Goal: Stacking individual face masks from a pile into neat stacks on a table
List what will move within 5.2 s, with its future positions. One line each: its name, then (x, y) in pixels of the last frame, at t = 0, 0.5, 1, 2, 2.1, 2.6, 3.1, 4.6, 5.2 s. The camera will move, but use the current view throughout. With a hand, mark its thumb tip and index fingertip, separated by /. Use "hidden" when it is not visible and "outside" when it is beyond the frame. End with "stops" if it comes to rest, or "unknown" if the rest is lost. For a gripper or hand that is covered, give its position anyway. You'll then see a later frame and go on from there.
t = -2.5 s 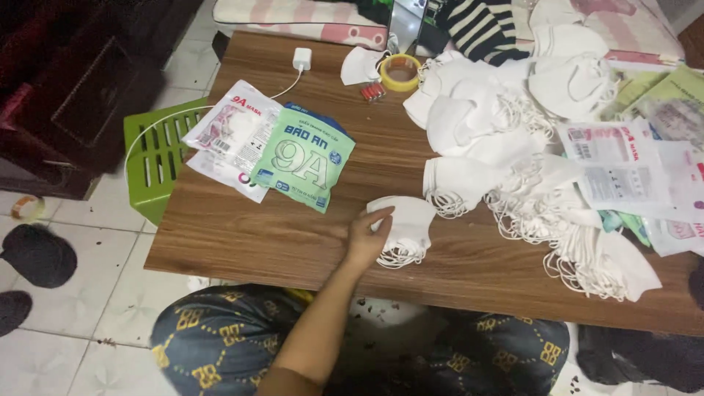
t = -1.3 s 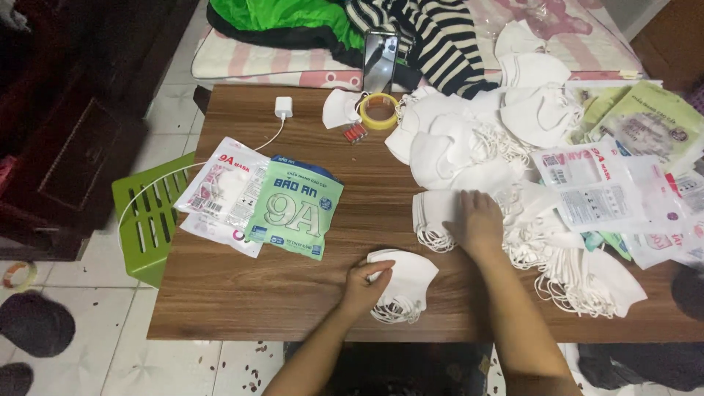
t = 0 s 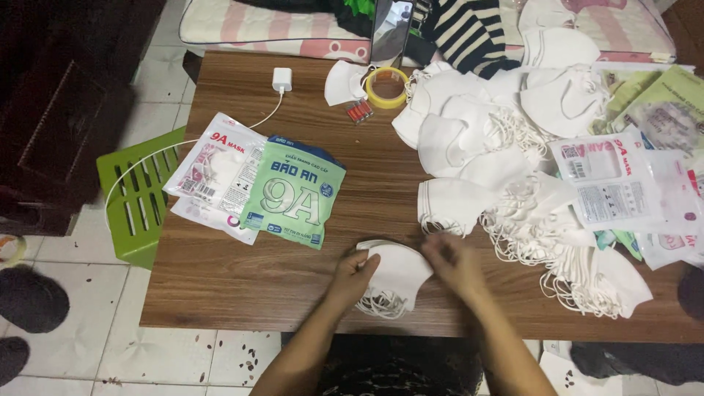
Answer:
stack of white face masks: (394, 275) (390, 271) (386, 264) (390, 279) (390, 279) (387, 273) (380, 274) (380, 273) (389, 276)
white face mask: hidden hidden hidden hidden hidden (450, 203) (407, 268) hidden hidden
white face mask: hidden hidden hidden hidden hidden hidden hidden (433, 247) (391, 273)
left hand: (376, 255)/(381, 257) (374, 249)/(374, 243) (361, 249)/(372, 244) (368, 259)/(376, 268) (368, 260)/(377, 266) (363, 253)/(376, 255) (368, 249)/(378, 252) (355, 254)/(364, 254) (366, 254)/(376, 254)
right hand: (421, 250)/(426, 244) (452, 209)/(469, 174) (468, 200)/(464, 195) (454, 204)/(470, 172) (454, 204)/(471, 173) (469, 198)/(471, 192) (419, 251)/(418, 248) (445, 231)/(448, 225) (399, 259)/(401, 255)

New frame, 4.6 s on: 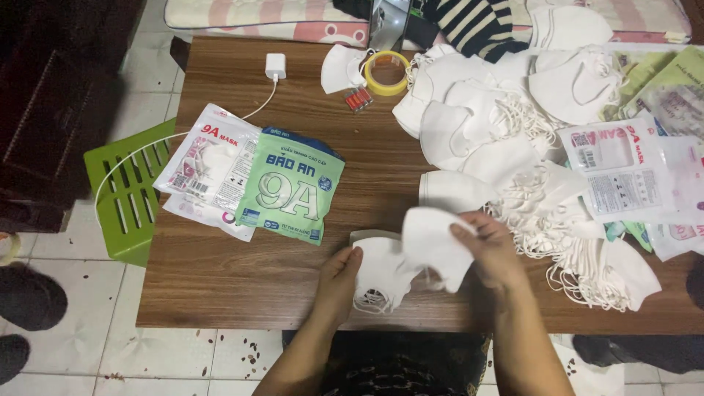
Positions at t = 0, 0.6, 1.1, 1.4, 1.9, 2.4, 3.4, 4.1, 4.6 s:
small bunch of white face masks: (451, 191) (451, 191) (451, 191) (451, 191) (451, 191) (451, 191) (451, 191) (424, 198) (400, 228)
stack of white face masks: (382, 271) (392, 274) (388, 275) (388, 274) (379, 273) (380, 277) (388, 271) (379, 278) (354, 283)
white face mask: (438, 244) (394, 271) hidden hidden hidden hidden hidden hidden hidden
white face mask: hidden hidden hidden (449, 195) (419, 251) (401, 257) hidden hidden hidden
left hand: (356, 251)/(365, 250) (367, 251)/(377, 251) (356, 252)/(367, 259) (358, 252)/(369, 258) (358, 249)/(369, 249) (357, 250)/(370, 251) (359, 252)/(369, 248) (351, 256)/(361, 256) (327, 262)/(340, 263)
right hand: (450, 227)/(453, 221) (402, 256)/(404, 251) (459, 198)/(471, 172) (464, 197)/(468, 187) (435, 243)/(432, 239) (417, 250)/(416, 247) (424, 214)/(433, 209) (442, 203)/(448, 189) (440, 226)/(445, 224)

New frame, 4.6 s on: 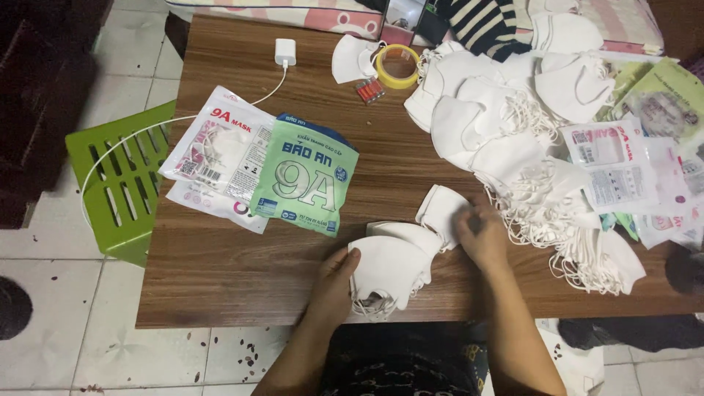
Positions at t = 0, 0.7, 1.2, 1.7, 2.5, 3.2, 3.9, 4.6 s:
stack of white face masks: (409, 236) (409, 236) (409, 236) (409, 236) (409, 236) (427, 253) (497, 227) (529, 242)
small bunch of white face masks: (443, 213) (472, 223) (502, 282) (451, 304) (471, 294) hidden hidden hidden
stack of white face masks: (386, 272) (367, 301) (402, 286) (426, 295) (409, 287) (368, 294) (407, 270) (402, 277)
left hand: (358, 251)/(369, 252) (336, 280)/(346, 273) (375, 268)/(382, 263) (400, 266)/(411, 264) (393, 265)/(401, 260) (343, 274)/(341, 261) (387, 253)/(387, 244) (386, 251)/(392, 241)
right hand: (460, 217)/(463, 215) (476, 223)/(487, 217) (506, 248)/(505, 236) (446, 273)/(442, 264) (470, 269)/(466, 263) (424, 254)/(438, 226) (485, 225)/(505, 197) (445, 261)/(449, 251)

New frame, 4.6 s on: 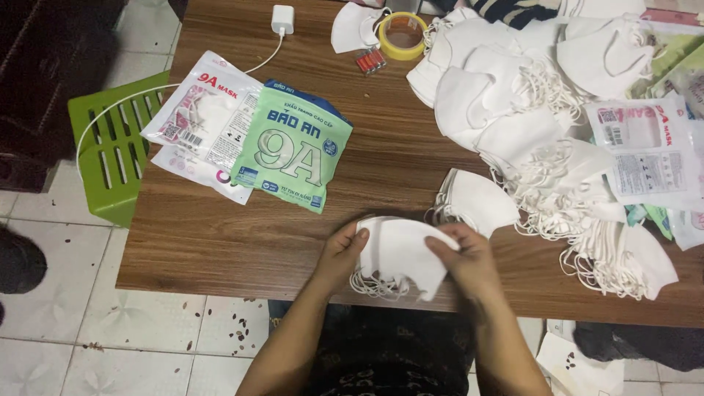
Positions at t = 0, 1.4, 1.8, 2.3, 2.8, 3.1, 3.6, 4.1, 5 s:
stack of white face masks: (382, 257) (395, 254) (379, 257) (391, 255) (397, 255) (398, 254) (396, 255) (392, 257) (397, 260)
white face mask: hidden (474, 201) (419, 249) (392, 252) hidden hidden hidden hidden hidden
white face mask: hidden hidden hidden hidden hidden (470, 201) (464, 221) (394, 254) hidden
right hand: (425, 242)/(431, 231) (494, 204)/(503, 201) (444, 233)/(447, 227) (414, 237)/(416, 231) (473, 207)/(499, 183) (484, 206)/(498, 191) (498, 209)/(502, 206) (422, 238)/(421, 230) (469, 205)/(496, 183)

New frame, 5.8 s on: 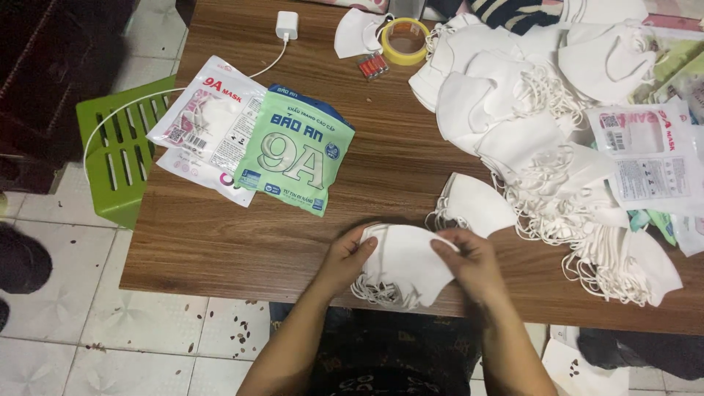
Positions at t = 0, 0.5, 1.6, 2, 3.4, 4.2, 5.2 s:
white face mask: (416, 260) (398, 261) hidden hidden hidden hidden hidden
white face mask: hidden hidden hidden (476, 208) (404, 262) hidden hidden
white face mask: hidden hidden hidden hidden hidden (484, 209) (406, 263)
right hand: (432, 245)/(435, 238) (416, 248)/(419, 241) (468, 212)/(502, 182) (506, 207)/(506, 212) (434, 224)/(438, 220) (508, 214)/(515, 211) (430, 243)/(435, 234)

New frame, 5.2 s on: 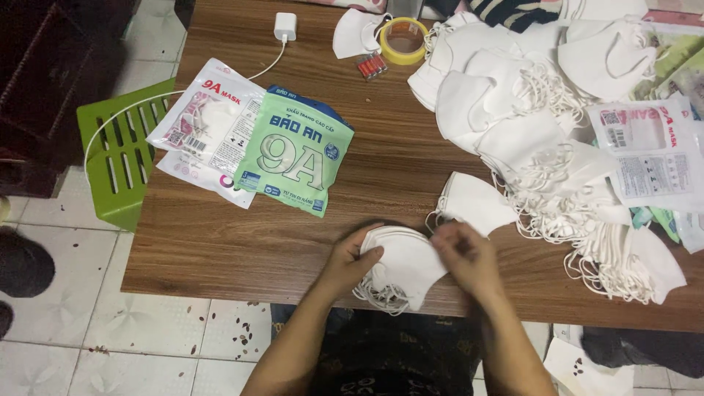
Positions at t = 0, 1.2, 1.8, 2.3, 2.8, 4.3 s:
stack of white face masks: (399, 266) (402, 267) (400, 266) (394, 268) (394, 267) (385, 268)
white face mask: hidden (471, 206) (482, 207) (407, 267) (397, 264) hidden
right hand: (430, 243)/(436, 234) (488, 209)/(501, 202) (519, 206)/(523, 206) (424, 249)/(425, 244) (418, 250)/(420, 242) (453, 248)/(458, 236)

